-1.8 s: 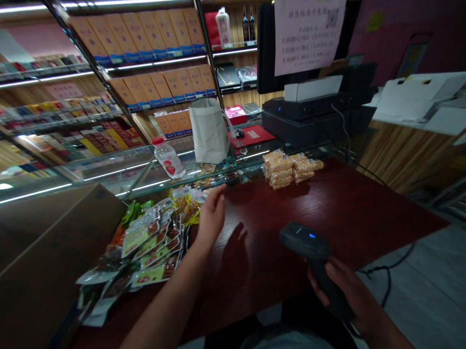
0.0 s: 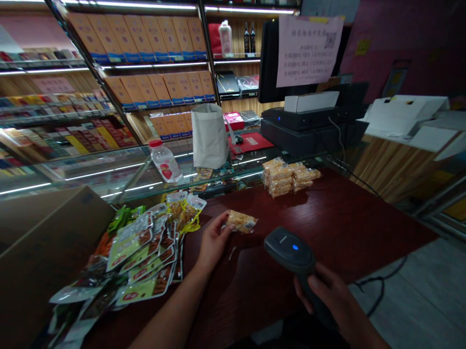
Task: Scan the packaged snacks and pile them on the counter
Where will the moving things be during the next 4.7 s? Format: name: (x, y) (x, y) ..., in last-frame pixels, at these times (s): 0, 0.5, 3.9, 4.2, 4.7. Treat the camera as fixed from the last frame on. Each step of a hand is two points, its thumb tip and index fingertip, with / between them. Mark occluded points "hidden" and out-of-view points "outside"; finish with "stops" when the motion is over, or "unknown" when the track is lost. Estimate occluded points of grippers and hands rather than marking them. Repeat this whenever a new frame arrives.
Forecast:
black handheld barcode scanner: (299, 266) (296, 268) hidden (336, 322) (326, 312)
light green snack pouch: hidden hidden (209, 246) (211, 250) (240, 255)
left hand: (234, 225)/(230, 212) (235, 224)/(230, 212) (191, 278)/(201, 275) (199, 280)/(209, 271) (232, 268)/(220, 243)

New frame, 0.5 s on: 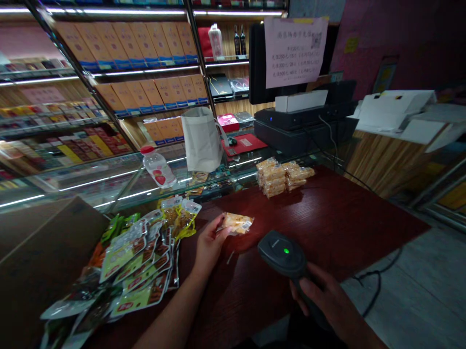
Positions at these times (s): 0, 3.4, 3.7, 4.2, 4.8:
black handheld barcode scanner: (291, 269) hidden (329, 321) (320, 311) (320, 287)
light green snack pouch: hidden (204, 251) (207, 255) (237, 258) (265, 244)
left hand: (230, 227)/(225, 215) (187, 284)/(198, 281) (195, 286)/(205, 277) (229, 272)/(216, 247) (258, 256)/(259, 257)

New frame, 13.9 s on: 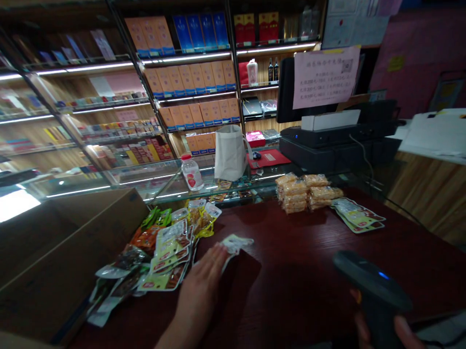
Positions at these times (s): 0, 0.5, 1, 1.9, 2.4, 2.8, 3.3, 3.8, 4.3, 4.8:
black handheld barcode scanner: hidden hidden (358, 270) (310, 220) (315, 219) (318, 218) (317, 220) (353, 193) (374, 183) (370, 185)
light green snack pouch: (233, 247) (248, 271) (252, 225) (255, 217) (257, 218) (257, 218) (258, 218) (318, 221) (335, 220) (339, 223)
left hand: (208, 276)/(225, 253) (242, 284)/(232, 267) (252, 243)/(249, 235) (255, 232)/(252, 237) (256, 235)/(253, 241) (255, 235)/(252, 242) (255, 234)/(253, 239) (318, 228)/(312, 235) (332, 229)/(340, 241) (339, 223)/(339, 249)

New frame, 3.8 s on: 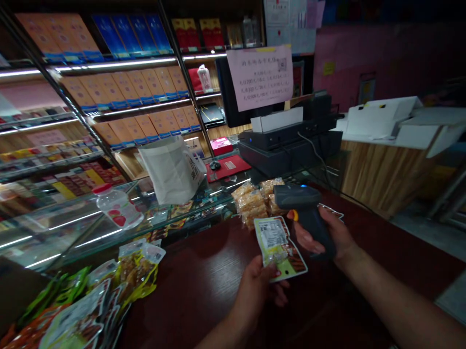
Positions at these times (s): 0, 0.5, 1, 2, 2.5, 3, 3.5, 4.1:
black handheld barcode scanner: (306, 210) (326, 193) (322, 195) (283, 245) (282, 246) (280, 251) (275, 253) (278, 259)
light green snack pouch: (279, 247) (300, 235) (303, 238) hidden hidden (301, 237) stops
light green snack pouch: hidden hidden hidden (76, 333) (80, 318) (164, 275) (223, 295) (216, 269)
left hand: (278, 258)/(277, 264) (298, 246)/(309, 259) (304, 238)/(308, 273) (79, 348)/outside (87, 339)/(47, 339) (148, 302)/(132, 292) (210, 306)/(203, 312) (210, 305)/(200, 328)
right hand: (317, 207)/(291, 222) (335, 188)/(310, 196) (330, 190)/(314, 205) (286, 238)/(277, 252) (287, 240)/(270, 252) (288, 246)/(274, 258) (282, 251)/(272, 265) (287, 259)/(276, 275)

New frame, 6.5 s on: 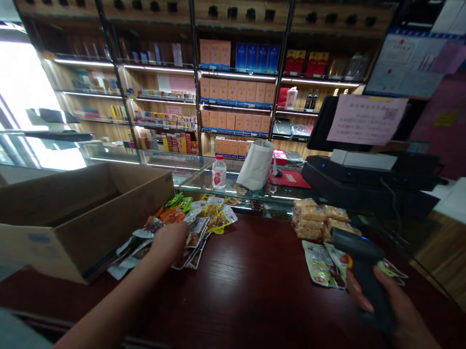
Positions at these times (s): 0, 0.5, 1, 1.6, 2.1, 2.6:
black handheld barcode scanner: (362, 266) (358, 292) (351, 313) (324, 295) (286, 291) (327, 323)
light green snack pouch: (186, 228) (249, 264) (262, 275) (260, 249) (261, 249) (268, 254)
left hand: (183, 229)/(182, 235) (230, 280)/(232, 283) (252, 283)/(253, 261) (255, 260)/(250, 254) (256, 263)/(249, 256) (265, 270)/(258, 260)
right hand: (370, 265)/(349, 269) (371, 303)/(337, 295) (352, 311)/(337, 326) (325, 294)/(308, 309) (287, 297)/(276, 320) (337, 332)/(313, 325)

